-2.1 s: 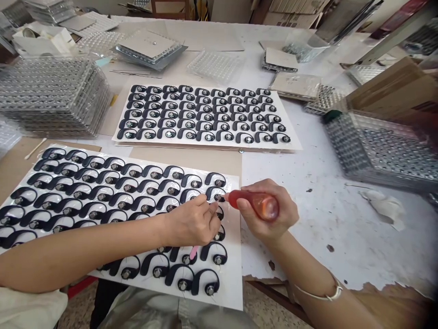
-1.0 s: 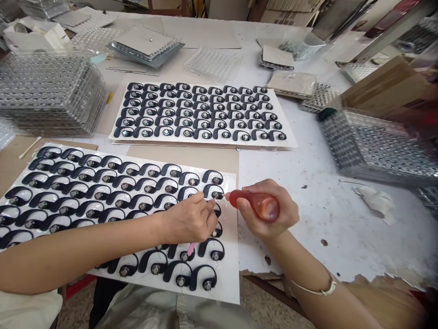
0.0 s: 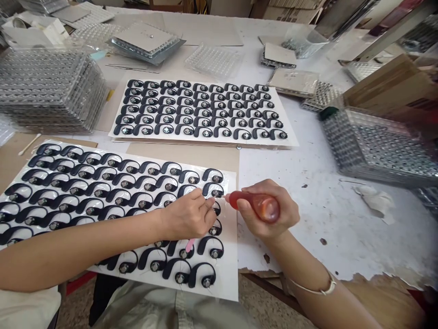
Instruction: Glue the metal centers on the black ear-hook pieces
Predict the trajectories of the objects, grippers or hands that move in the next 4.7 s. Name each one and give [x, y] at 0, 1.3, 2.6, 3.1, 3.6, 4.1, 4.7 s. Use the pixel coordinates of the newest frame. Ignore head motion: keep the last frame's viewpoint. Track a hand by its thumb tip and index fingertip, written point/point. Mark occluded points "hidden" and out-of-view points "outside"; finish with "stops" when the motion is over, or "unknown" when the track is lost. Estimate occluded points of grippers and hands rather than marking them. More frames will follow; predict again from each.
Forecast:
red glue bottle with needle tip: [255, 205] [250, 207] [266, 212] [250, 217] [244, 220] [243, 226] [245, 224]
pink tweezers: [196, 230] [157, 248] [199, 259] stops
white sheet of black ear-hook pieces: [121, 201] [121, 202] [117, 215] stops
left hand: [215, 210]/[206, 212] [176, 217]/[182, 217] [206, 233]/[212, 236] [209, 230]/[209, 238] stops
right hand: [237, 197]/[248, 193] [233, 200]/[244, 195] [252, 206]/[263, 198] [231, 212]/[241, 205] [226, 216]/[236, 209] [223, 220]/[236, 212] [226, 216]/[237, 209]

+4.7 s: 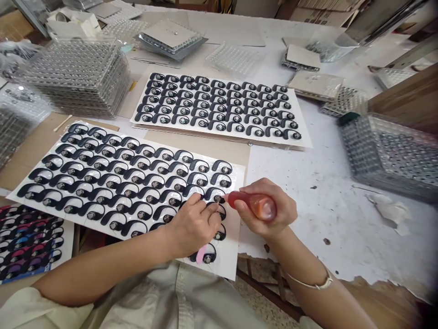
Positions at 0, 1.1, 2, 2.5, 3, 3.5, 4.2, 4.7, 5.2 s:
red glue bottle with needle tip: [252, 205] [260, 234] [253, 228] [255, 230] [254, 233] [254, 235] [254, 235] [255, 235] [257, 238]
pink tweezers: [206, 239] [206, 237] [204, 239] [204, 238] [203, 238] [181, 243] [120, 220] [118, 220] [116, 219]
left hand: [215, 212]/[212, 222] [216, 213]/[217, 218] [217, 213]/[212, 222] [216, 212]/[211, 222] [211, 213]/[213, 220] [195, 212]/[205, 214] [144, 195]/[144, 191] [141, 195]/[141, 191] [138, 195]/[137, 191]
right hand: [234, 198]/[246, 191] [242, 227]/[264, 222] [238, 221]/[256, 216] [240, 222]/[258, 218] [239, 224]/[259, 221] [238, 226]/[257, 223] [238, 225]/[257, 224] [239, 226]/[258, 224] [242, 228]/[261, 226]

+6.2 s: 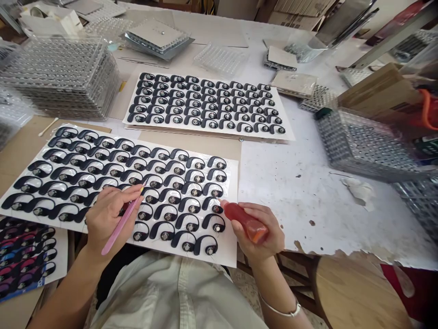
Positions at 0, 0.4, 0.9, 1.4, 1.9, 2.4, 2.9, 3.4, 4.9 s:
red glue bottle with needle tip: [245, 222] [244, 221] [294, 204] [305, 192] [264, 206] [249, 206] [245, 206] [246, 206] [258, 213]
pink tweezers: [122, 223] [149, 242] [189, 254] [209, 249] [210, 242] stops
left hand: [142, 198]/[141, 194] [167, 214]/[170, 213] [199, 227]/[206, 232] [212, 223]/[220, 226] [213, 217]/[216, 221] [215, 214]/[215, 222] [216, 214]/[214, 222] [214, 213]/[213, 224] [213, 216]/[216, 221]
right hand: [230, 218]/[246, 210] [229, 218]/[243, 210] [321, 202]/[303, 198] [320, 193]/[290, 185] [258, 202]/[258, 194] [237, 202]/[242, 194] [233, 201]/[240, 194] [232, 201]/[239, 194] [242, 205]/[252, 198]

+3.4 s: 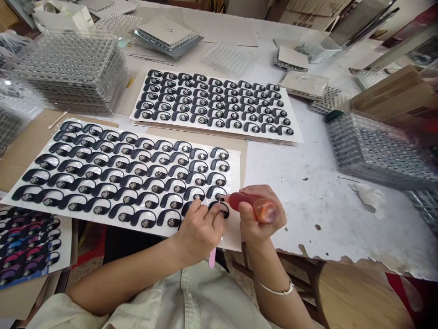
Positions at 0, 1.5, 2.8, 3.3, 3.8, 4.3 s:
red glue bottle with needle tip: [252, 206] [264, 213] [256, 211] [260, 212] stops
right hand: [238, 200]/[245, 194] [248, 204]/[258, 198] [240, 204]/[250, 198] [244, 205]/[252, 198] stops

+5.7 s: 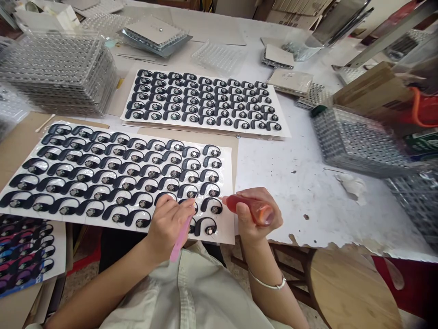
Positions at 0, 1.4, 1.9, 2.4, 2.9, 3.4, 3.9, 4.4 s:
red glue bottle with needle tip: [249, 207] [243, 208] [283, 201] [289, 193] [266, 210] [247, 207] stops
pink tweezers: [183, 233] [181, 233] [169, 225] [152, 223] [205, 245] stops
left hand: [189, 210]/[196, 209] [188, 211]/[194, 212] [186, 208]/[187, 207] [173, 195]/[171, 195] [211, 219]/[216, 221] stops
right hand: [236, 201]/[244, 196] [229, 202]/[238, 196] [294, 195]/[280, 193] [300, 189]/[280, 183] [265, 205]/[260, 198] [235, 203]/[243, 196] stops

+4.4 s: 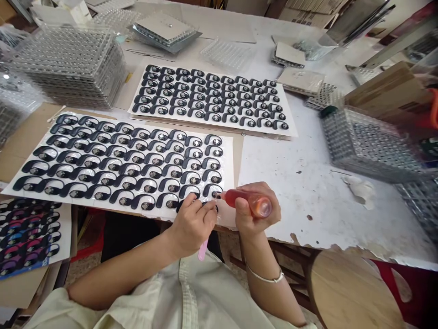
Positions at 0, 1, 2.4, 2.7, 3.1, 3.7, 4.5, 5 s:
red glue bottle with needle tip: [248, 201] [260, 206] [254, 205] [255, 206] [254, 207] [254, 207] [251, 207] [248, 207]
pink tweezers: [207, 236] [206, 237] [206, 237] [206, 236] [205, 237] [204, 234] [188, 223] [189, 222]
left hand: [213, 211]/[214, 217] [213, 212]/[214, 217] [213, 210]/[214, 216] [213, 210]/[216, 215] [211, 210]/[216, 213] [210, 209]/[216, 212] [200, 203]/[205, 205] [199, 204]/[203, 205]
right hand: [234, 196]/[245, 191] [251, 201]/[260, 194] [242, 198]/[255, 195] [242, 199]/[255, 193] [243, 199]/[254, 195] [242, 200]/[254, 196] [238, 201]/[249, 196] [235, 202]/[248, 196]

